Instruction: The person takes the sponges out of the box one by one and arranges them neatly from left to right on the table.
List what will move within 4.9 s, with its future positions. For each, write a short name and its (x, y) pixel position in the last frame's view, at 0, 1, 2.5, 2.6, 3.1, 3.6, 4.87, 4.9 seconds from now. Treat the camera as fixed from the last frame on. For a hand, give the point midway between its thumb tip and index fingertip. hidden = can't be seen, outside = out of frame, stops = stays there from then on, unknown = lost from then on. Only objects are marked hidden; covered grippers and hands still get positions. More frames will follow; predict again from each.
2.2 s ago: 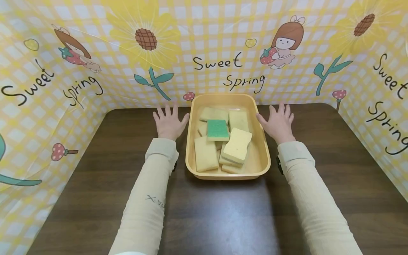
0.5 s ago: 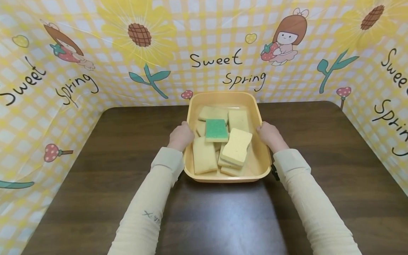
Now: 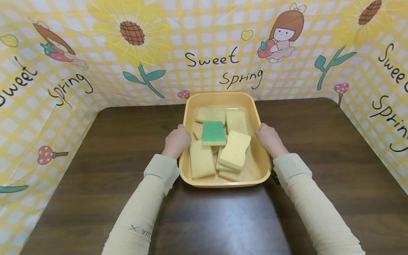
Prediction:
yellow plastic tub: (224, 140) (226, 150) (228, 158) stops
thick wavy yellow sponge: (235, 151) (235, 151) (235, 151) (235, 151) (235, 151) (235, 151) (235, 173) (235, 173)
left hand: (178, 130) (177, 142) (177, 150) stops
right hand: (252, 130) (255, 140) (258, 147) (258, 147) (259, 149) (258, 150) (242, 181) (242, 181)

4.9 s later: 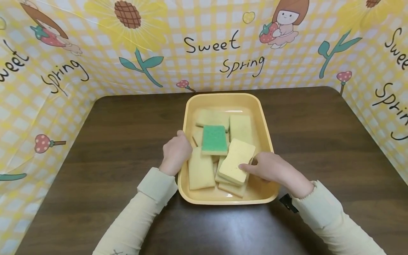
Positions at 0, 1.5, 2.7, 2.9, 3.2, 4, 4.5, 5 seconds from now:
thick wavy yellow sponge: (237, 161) (245, 154) (282, 82) (283, 81) (280, 84) (271, 104) stops
right hand: (242, 171) (249, 161) (283, 92) (285, 90) (282, 90) (273, 107) (271, 112) unknown

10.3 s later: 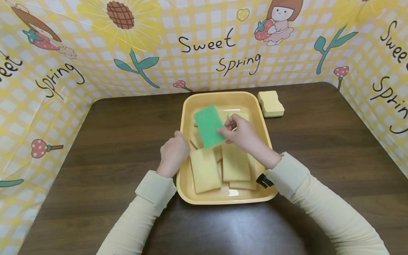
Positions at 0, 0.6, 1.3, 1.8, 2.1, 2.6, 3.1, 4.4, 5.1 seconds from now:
green-topped sponge: (210, 127) (236, 99) (271, 84) (284, 84) (292, 91) (292, 97) (292, 101) (289, 103) (287, 103)
right hand: (215, 129) (242, 103) (275, 87) (288, 89) (296, 96) (298, 102) (296, 108) (292, 111) (295, 96)

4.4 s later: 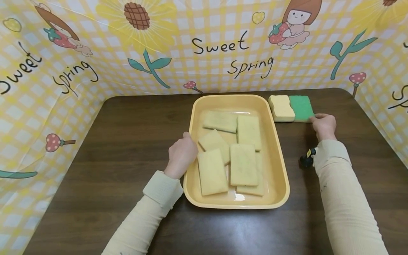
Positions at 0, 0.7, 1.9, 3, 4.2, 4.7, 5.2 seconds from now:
right hand: (304, 116) (308, 101) (253, 147) (244, 167) (241, 165) (242, 168) (243, 163)

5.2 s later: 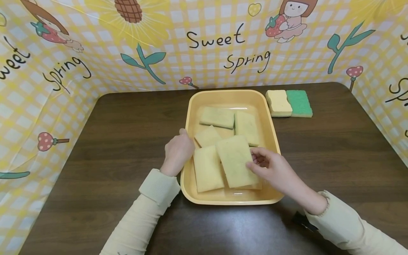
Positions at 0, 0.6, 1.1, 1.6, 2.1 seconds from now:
flat yellow sponge: (237, 161) (256, 140) (283, 118) (302, 109) (313, 111)
right hand: (240, 159) (259, 139) (287, 120) (301, 113) (311, 112)

